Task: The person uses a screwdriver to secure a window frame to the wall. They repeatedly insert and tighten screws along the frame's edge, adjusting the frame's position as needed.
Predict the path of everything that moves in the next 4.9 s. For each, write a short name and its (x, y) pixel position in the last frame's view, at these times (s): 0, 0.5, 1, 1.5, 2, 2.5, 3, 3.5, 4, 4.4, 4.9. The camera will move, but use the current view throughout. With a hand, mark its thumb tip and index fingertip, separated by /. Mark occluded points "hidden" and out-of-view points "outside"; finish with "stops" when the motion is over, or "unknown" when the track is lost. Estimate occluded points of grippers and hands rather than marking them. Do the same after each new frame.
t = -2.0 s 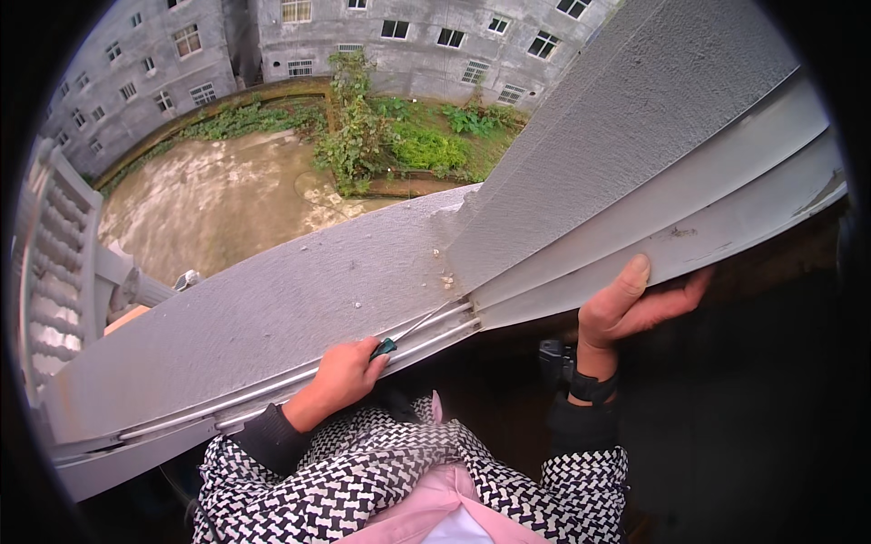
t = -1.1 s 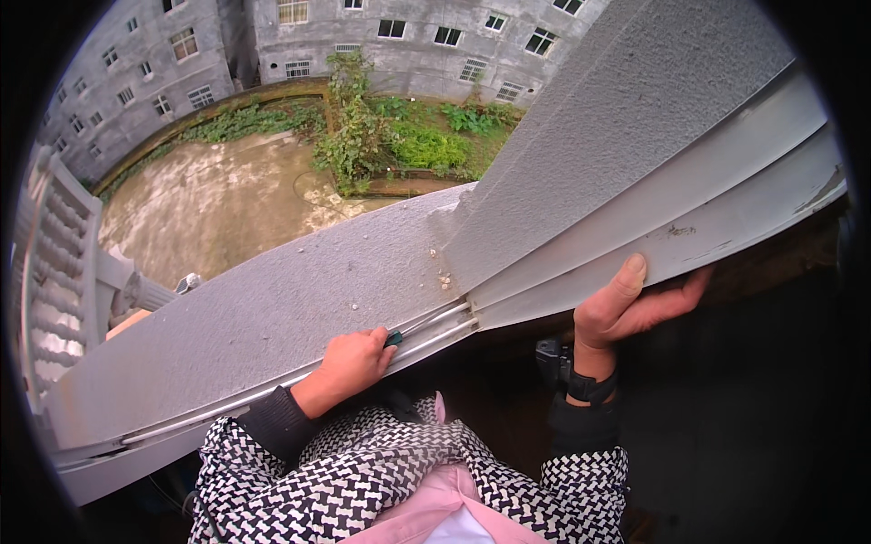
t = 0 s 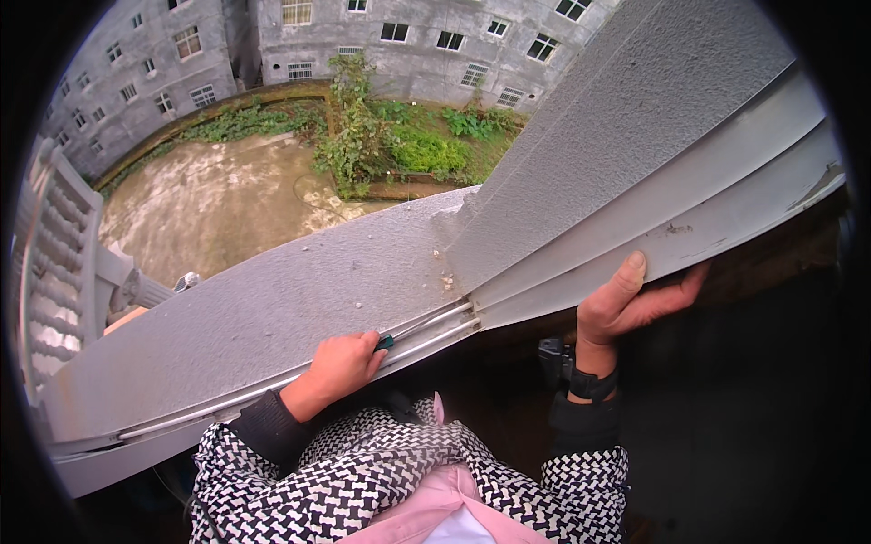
green-handled screwdriver: (391, 340) (399, 334) (397, 339) (415, 325) (423, 320) (418, 325) (424, 320) (418, 315) (416, 328) (408, 331) (436, 336)
left hand: (384, 355)/(372, 347) (392, 348)/(381, 342) (388, 355)/(382, 343) (406, 337)/(406, 327) (411, 331)/(405, 324) (403, 330)/(393, 325) (405, 336)/(399, 332) (407, 325)/(397, 321) (399, 341)/(397, 333) (389, 344)/(387, 336) (422, 355)/(420, 347)

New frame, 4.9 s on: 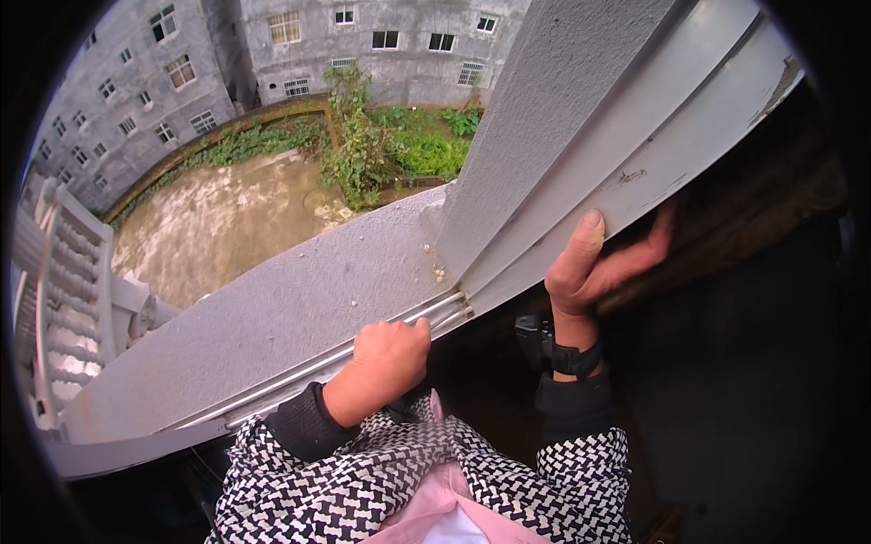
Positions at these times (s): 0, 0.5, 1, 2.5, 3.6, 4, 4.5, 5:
green-handled screwdriver: (426, 328) (426, 323) (420, 323) (488, 354) (482, 329) (487, 312) (505, 325) (490, 321)
left hand: (414, 347)/(412, 339) (414, 342)/(412, 331) (409, 345)/(405, 337) (334, 395)/(334, 379) (343, 381)/(347, 365) stops

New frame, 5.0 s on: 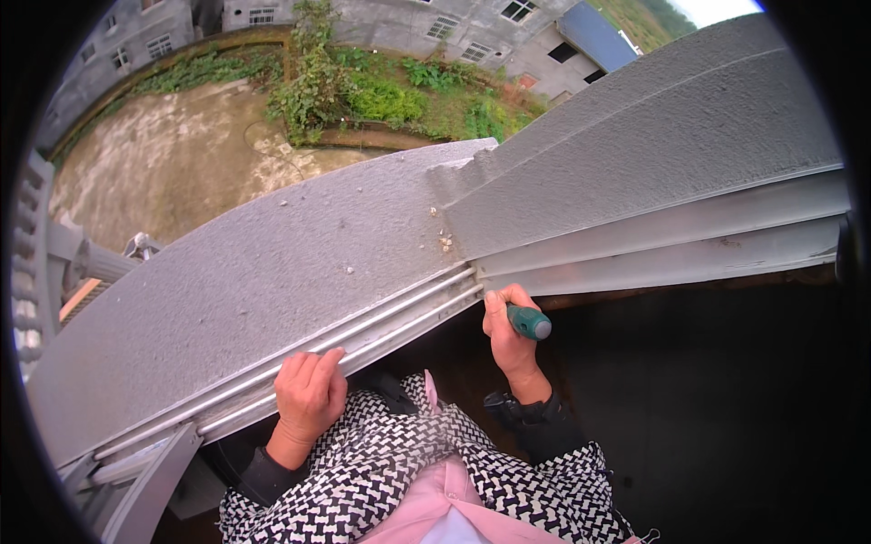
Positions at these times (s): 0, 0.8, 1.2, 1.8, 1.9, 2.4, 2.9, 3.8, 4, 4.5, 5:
green-handled screwdriver: (510, 311) (510, 321) (531, 357) (503, 333) (505, 331) (501, 347) (516, 367) (507, 352) (515, 356) (520, 364) (502, 340)
left hand: (330, 369)/(339, 350) (413, 324)/(415, 320) (427, 312)/(432, 310) (427, 298)/(426, 297) (427, 299)/(424, 298) (427, 295)/(432, 292) (432, 291)/(431, 288) (431, 299)/(432, 291) (435, 299)/(431, 284) (404, 283)/(408, 281) (419, 298)/(416, 296)
right hand: (488, 292)/(496, 311) (487, 301)/(490, 320) (512, 336)/(512, 353) (482, 315)/(485, 328) (482, 317)/(486, 328) (472, 343)/(487, 346) (493, 360)/(503, 365) (484, 342)/(492, 348) (493, 348)/(500, 353) (496, 353)/(503, 362) (478, 331)/(484, 340)

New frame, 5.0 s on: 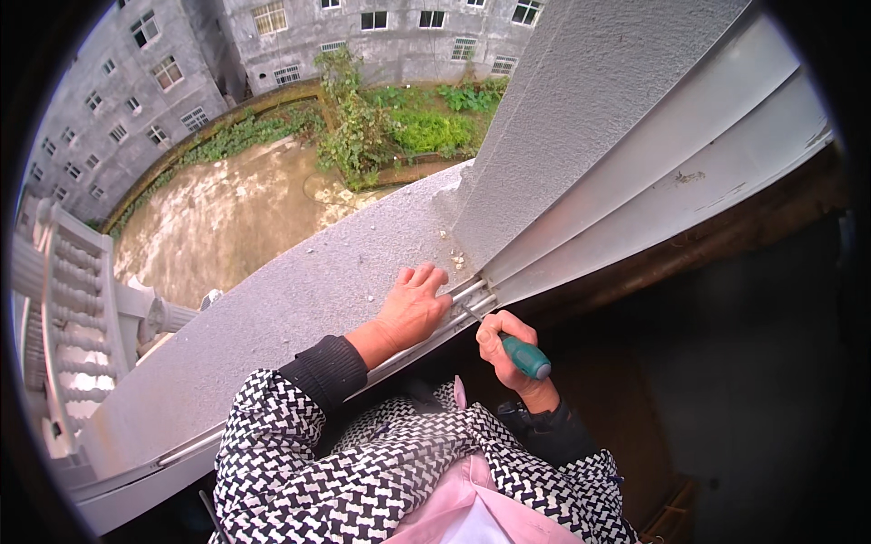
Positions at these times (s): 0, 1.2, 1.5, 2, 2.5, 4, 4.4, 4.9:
green-handled screwdriver: (505, 339) (526, 356) (525, 350) (499, 324) (492, 304) (524, 294) (502, 292) (502, 294)
left hand: (438, 311)/(436, 309) (460, 313)/(456, 310) (452, 316)/(448, 310) (423, 301)/(425, 298) (431, 304)/(431, 299) (385, 259)/(394, 253) (431, 304)/(433, 287) (433, 295)/(441, 283)
right hand: (479, 332)/(489, 340) (501, 352)/(512, 359) (501, 345)/(511, 352) (472, 316)/(483, 324) (466, 296)/(477, 308) (506, 267)/(509, 287) (481, 271)/(490, 290) (484, 270)/(488, 292)

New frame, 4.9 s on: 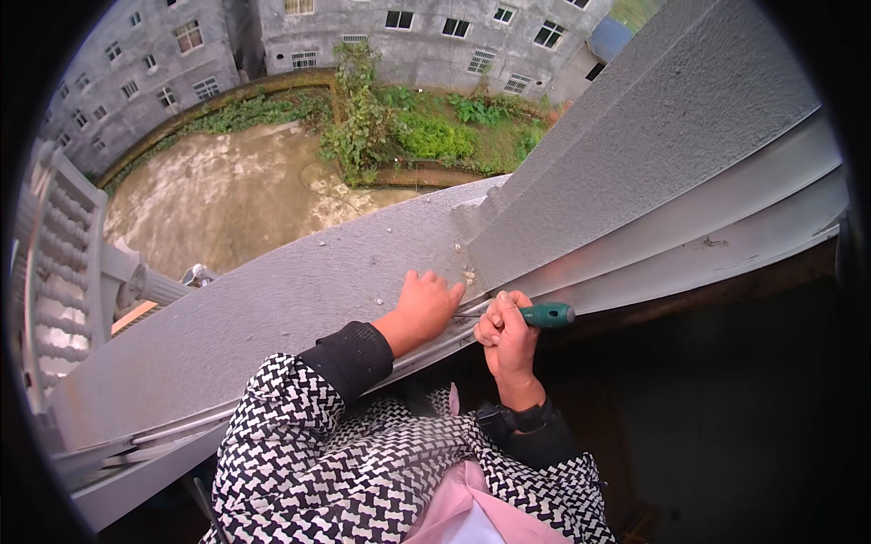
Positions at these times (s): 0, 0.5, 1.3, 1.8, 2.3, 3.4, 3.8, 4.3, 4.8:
green-handled screwdriver: (519, 316) (523, 320) (506, 321) (543, 346) (542, 399) (499, 447) (499, 462) (518, 444) (518, 341)
left hand: (442, 306)/(451, 295) (410, 314)/(418, 296) (428, 325)/(434, 304) (414, 328)/(420, 320) (441, 437)/(451, 422) (408, 463)/(413, 458) (417, 465)/(422, 462) (425, 453)/(435, 445) (446, 365)/(440, 356)
right hand: (504, 290)/(505, 312) (507, 296)/(509, 315) (489, 298)/(492, 319) (517, 324)/(521, 341) (523, 401)/(529, 405) (479, 444)/(488, 449) (477, 462)/(479, 451) (496, 441)/(506, 445) (498, 322)/(504, 334)

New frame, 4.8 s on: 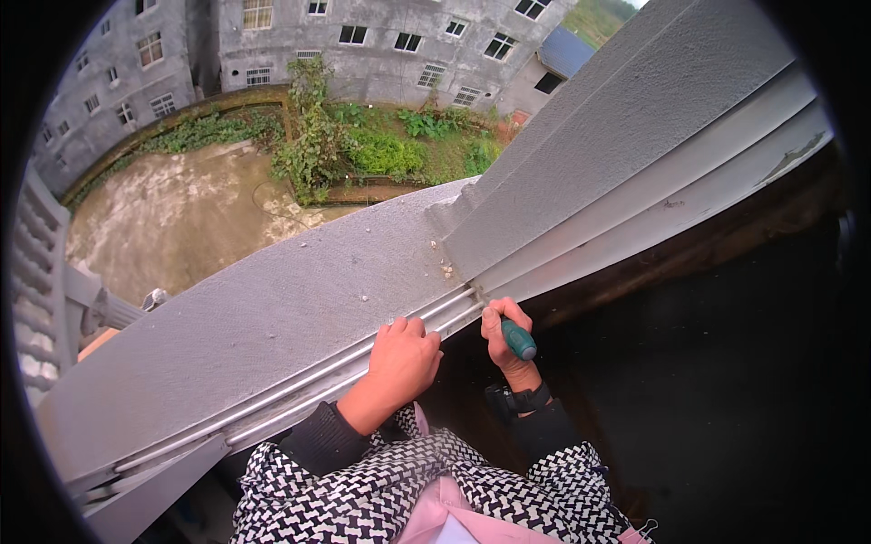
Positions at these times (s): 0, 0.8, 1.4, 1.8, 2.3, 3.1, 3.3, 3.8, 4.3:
green-handled screwdriver: (504, 324) (498, 317) (527, 371) (525, 377) (523, 367) (504, 285) (498, 288) (536, 303) (465, 315)
left hand: (436, 356)/(429, 348) (447, 299)/(452, 297) (445, 305)/(449, 301) (437, 309)/(436, 306) (403, 264)/(400, 248) (448, 292)/(445, 288) (459, 295)/(455, 293) (419, 282)/(421, 276) (334, 384)/(300, 362)
right hand: (484, 308)/(489, 319) (483, 301)/(486, 314) (512, 359)/(516, 370) (512, 363)/(511, 373) (505, 353)/(510, 363) (482, 266)/(485, 287) (479, 269)/(484, 288) (526, 283)/(523, 304) (447, 317)/(453, 320)

